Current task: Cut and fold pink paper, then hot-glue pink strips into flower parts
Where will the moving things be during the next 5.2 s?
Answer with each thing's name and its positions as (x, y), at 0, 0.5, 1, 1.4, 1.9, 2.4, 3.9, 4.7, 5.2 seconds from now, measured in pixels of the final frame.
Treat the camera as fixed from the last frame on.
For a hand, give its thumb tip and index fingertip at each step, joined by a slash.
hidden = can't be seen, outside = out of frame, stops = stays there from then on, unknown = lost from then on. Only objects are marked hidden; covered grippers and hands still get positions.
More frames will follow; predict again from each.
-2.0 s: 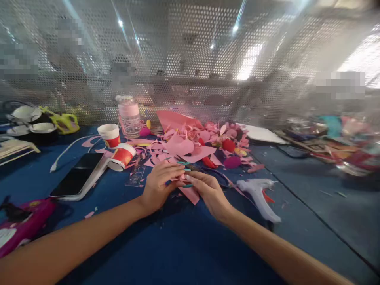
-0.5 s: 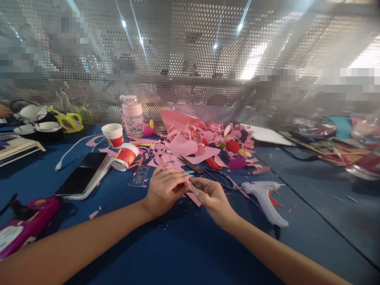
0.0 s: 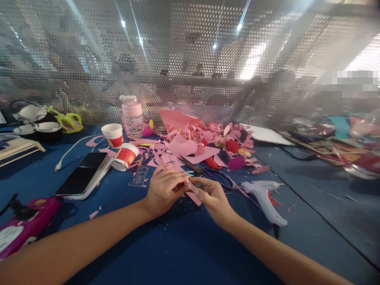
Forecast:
left hand: (190, 184)/(191, 179) (186, 183)/(193, 174) (182, 179)/(188, 178) (185, 184)/(191, 188) (185, 187)/(192, 190) (185, 186)/(188, 195) (186, 183)/(190, 179) (189, 190)/(182, 184) (187, 183)/(187, 191)
right hand: (188, 185)/(182, 183) (193, 173)/(191, 180) (196, 179)/(197, 193) (193, 183)/(194, 195) (196, 187)/(196, 199) (197, 190)/(193, 200) (198, 179)/(196, 189) (190, 180)/(190, 191) (190, 182)/(193, 193)

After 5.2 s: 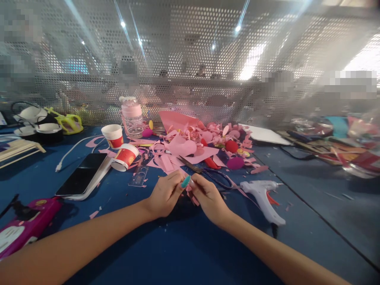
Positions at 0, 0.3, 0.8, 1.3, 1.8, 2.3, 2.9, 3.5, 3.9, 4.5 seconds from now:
small folded pink paper strip: (189, 187) (189, 189) (188, 191) (189, 193) (191, 186) (184, 176) hidden hidden hidden hidden
left hand: (186, 182)/(186, 191) (184, 183)/(185, 190) (183, 187)/(188, 187) (184, 189)/(191, 188) (191, 189)/(200, 176) (185, 175)/(186, 169) (176, 169)/(171, 169) (181, 181)/(183, 164) (180, 176)/(178, 159) (178, 174)/(179, 160)
right hand: (189, 181)/(192, 192) (189, 182)/(193, 195) (189, 185)/(192, 198) (190, 188)/(193, 201) (197, 184)/(196, 194) (203, 173)/(190, 177) (196, 178)/(193, 174) (188, 187)/(189, 165) (187, 189)/(187, 165) (190, 110)/(193, 103)

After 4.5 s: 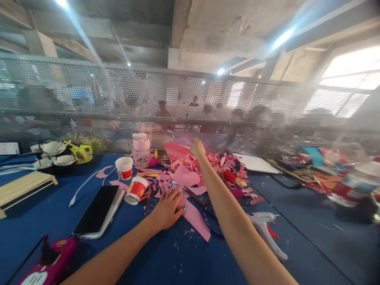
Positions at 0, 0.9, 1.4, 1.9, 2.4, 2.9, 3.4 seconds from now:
large pink paper sheet: (179, 152) (189, 130) (190, 145) (192, 166) (182, 185) (188, 165) (189, 155)
left hand: (184, 207)/(183, 192) (184, 208)/(184, 192) (182, 199)/(182, 188) (170, 158)/(174, 155) (178, 173)/(177, 152) (172, 160)/(173, 146) (173, 153)/(183, 143)
right hand: (190, 145)/(192, 140) (207, 118)/(205, 126) unknown

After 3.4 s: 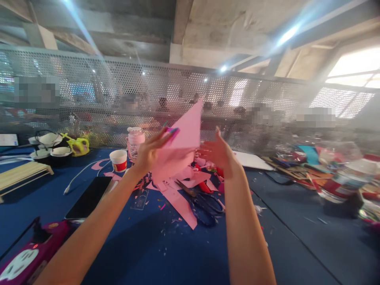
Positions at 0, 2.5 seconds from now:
large pink paper sheet: (178, 146) (174, 171)
left hand: (162, 144)/(172, 134) (151, 188)/(151, 175)
right hand: (218, 128)/(200, 140) (210, 204)/(213, 195)

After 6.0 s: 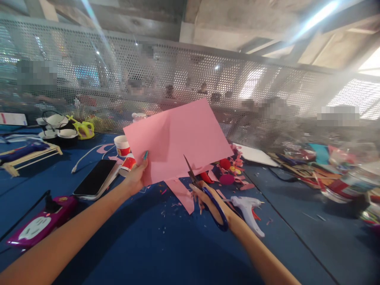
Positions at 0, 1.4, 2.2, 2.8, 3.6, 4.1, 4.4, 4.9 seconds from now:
large pink paper sheet: (177, 142) (174, 141) (179, 144) (182, 146) (184, 150) (184, 151) (185, 152) (189, 157)
left hand: (148, 159)/(149, 153) (148, 159)/(149, 152) (152, 161)/(152, 154) (155, 164)/(155, 157) (160, 166)/(161, 161) (160, 167)/(159, 160) (161, 168)/(160, 161) (166, 172)/(165, 166)

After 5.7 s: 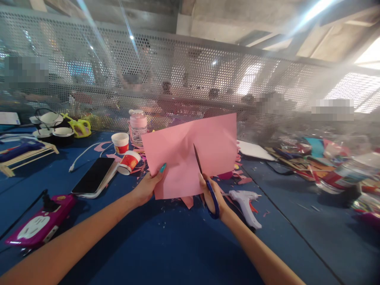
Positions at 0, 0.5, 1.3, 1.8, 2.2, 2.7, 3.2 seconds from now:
large pink paper sheet: (190, 155) (189, 156) (193, 164) (192, 165) (195, 168) (198, 172) (196, 172)
left hand: (166, 169)/(166, 164) (166, 171)/(167, 166) (170, 177)/(172, 171) (171, 178)/(173, 172) (172, 180)/(175, 175) (174, 184)/(176, 179) (175, 184)/(177, 179)
right hand: (197, 176)/(199, 185) (194, 178)/(198, 185) (202, 174)/(203, 184) (199, 176)/(200, 184) (202, 174)/(199, 182) (207, 172)/(200, 179) (203, 172)/(204, 183)

